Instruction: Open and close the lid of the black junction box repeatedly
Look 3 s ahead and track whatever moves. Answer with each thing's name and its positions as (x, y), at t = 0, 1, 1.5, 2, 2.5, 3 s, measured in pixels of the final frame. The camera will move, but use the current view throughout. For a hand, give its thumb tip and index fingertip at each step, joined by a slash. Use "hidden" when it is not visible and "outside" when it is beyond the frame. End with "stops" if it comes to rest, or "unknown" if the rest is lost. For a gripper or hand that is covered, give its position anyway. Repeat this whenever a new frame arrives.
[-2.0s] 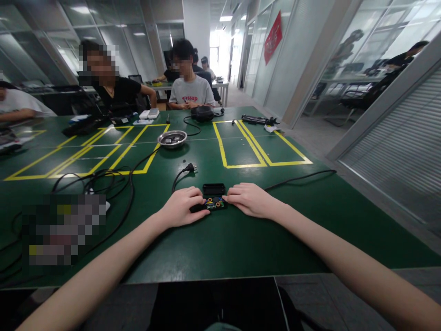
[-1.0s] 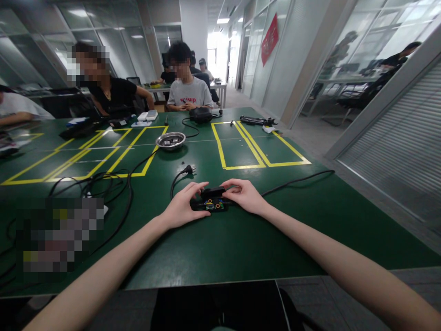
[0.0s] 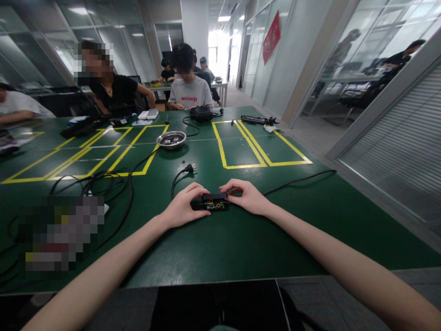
left hand: (210, 213)/(210, 197) (211, 214)/(211, 203) (214, 210)/(216, 197) (216, 210)/(216, 199) (213, 199)/(210, 208) (216, 210)/(211, 203)
right hand: (225, 198)/(222, 195) (231, 207)/(222, 203) (222, 208)/(215, 201) (218, 209)/(215, 202) (222, 208)/(212, 205) (218, 207)/(217, 202)

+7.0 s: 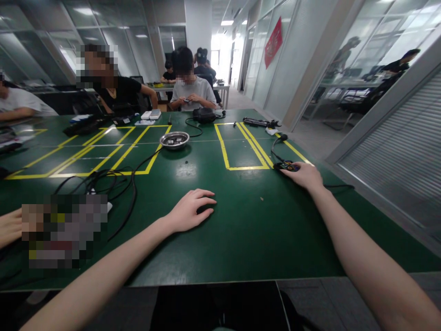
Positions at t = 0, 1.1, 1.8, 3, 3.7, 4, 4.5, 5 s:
left hand: (212, 210)/(216, 206) (216, 213)/(213, 211) (214, 216)/(212, 205) (203, 219)/(199, 222) (201, 219)/(199, 221) (202, 217)/(199, 221) (209, 208)/(211, 194) (213, 226)/(210, 208)

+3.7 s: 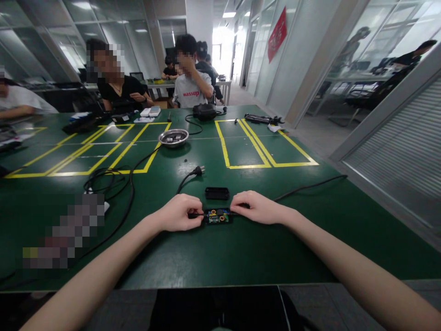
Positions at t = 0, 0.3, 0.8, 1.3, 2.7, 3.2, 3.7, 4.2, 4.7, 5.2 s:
black junction box lid: (217, 193) (217, 193) (217, 193) (220, 199) (218, 204) (218, 210) (217, 208) (220, 206) (219, 205) (215, 202)
black junction box base: (218, 221) (218, 221) (218, 221) (218, 221) (220, 220) (218, 219) (217, 215) (219, 213) (219, 211) (215, 211)
circuit board with black power cord: (218, 216) (219, 215) (218, 214) (218, 214) (219, 216) (218, 214) (217, 212) (219, 210) (219, 208) (214, 207)
left hand: (200, 219)/(197, 221) (201, 217)/(198, 221) (208, 208)/(210, 193) (212, 226)/(209, 208) (213, 225)/(199, 209) (212, 224)/(209, 209) (216, 216)/(213, 206) (217, 214)/(218, 202) (217, 214)/(217, 201) (217, 212)/(216, 199)
right hand: (230, 209)/(233, 217) (227, 205)/(232, 212) (224, 201)/(225, 198) (224, 200)/(224, 196) (224, 211)/(227, 205) (226, 223)/(231, 213) (222, 215)/(219, 209) (219, 213)/(217, 205) (222, 213)/(221, 205) (226, 207)/(216, 201)

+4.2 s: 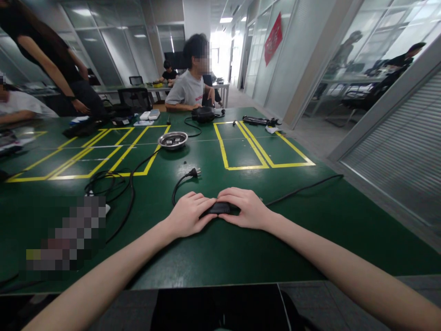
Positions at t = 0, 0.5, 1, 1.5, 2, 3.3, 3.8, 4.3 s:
black junction box lid: (219, 207) (219, 205) (214, 203) (216, 202) (215, 202) (291, 160) (293, 158) (295, 157)
black junction box base: (219, 213) (219, 212) (214, 211) (216, 209) (215, 208) (290, 165) stops
circuit board with black power cord: (219, 211) (219, 209) (214, 208) (216, 206) (215, 205) (291, 162) stops
left hand: (217, 215)/(218, 204) (217, 215)/(217, 202) (217, 213)/(216, 200) (214, 209)/(212, 201) (216, 209)/(214, 204) (207, 205)/(208, 201) stops
right hand: (219, 214)/(216, 206) (222, 214)/(220, 206) (226, 208)/(216, 202) (221, 216)/(212, 198) (219, 209)/(215, 202) (282, 162)/(288, 154) unknown

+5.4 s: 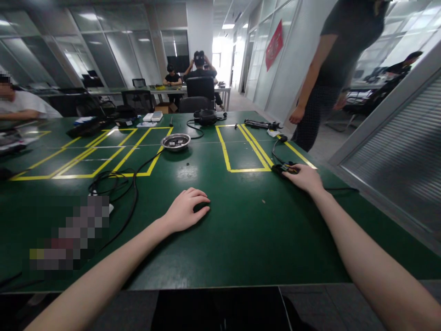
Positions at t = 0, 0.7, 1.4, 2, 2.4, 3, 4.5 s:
black junction box lid: (287, 165) (219, 195) (218, 195) (218, 195) (218, 195) (218, 195) (219, 202)
black junction box base: (280, 171) (226, 230) (221, 228) stops
circuit board with black power cord: (286, 168) (226, 216) (221, 210) (219, 205) (223, 227) (221, 219) (221, 220)
left hand: (207, 208)/(210, 205) (217, 216)/(216, 216) (212, 209)/(212, 208) (211, 205)/(212, 206) (211, 226)/(209, 227) (207, 218)/(209, 219) (215, 232)/(217, 188)
right hand: (280, 172)/(285, 171) (226, 232)/(222, 207) (218, 230)/(216, 202) (237, 205)/(236, 205) (240, 225)/(237, 223) (234, 218)/(235, 220) (227, 205)/(223, 198)

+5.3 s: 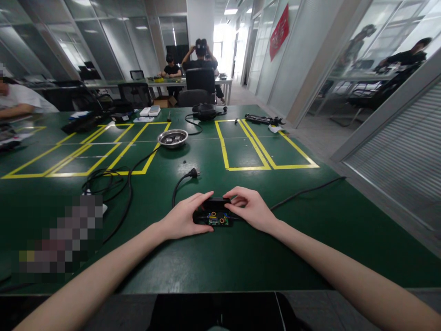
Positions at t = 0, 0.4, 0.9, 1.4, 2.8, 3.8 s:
black junction box lid: (217, 204) (217, 211) stops
black junction box base: (219, 223) (218, 223) (220, 220) (218, 219) stops
left hand: (212, 230)/(216, 193) (212, 229)/(215, 210) (214, 219)/(214, 213) (217, 221)/(216, 207) (218, 218)/(214, 208) (216, 218)/(215, 211)
right hand: (224, 205)/(223, 200) (225, 217)/(225, 211) (225, 226)/(217, 211) (219, 221)/(216, 211) (219, 216)/(216, 207) (218, 225)/(211, 206)

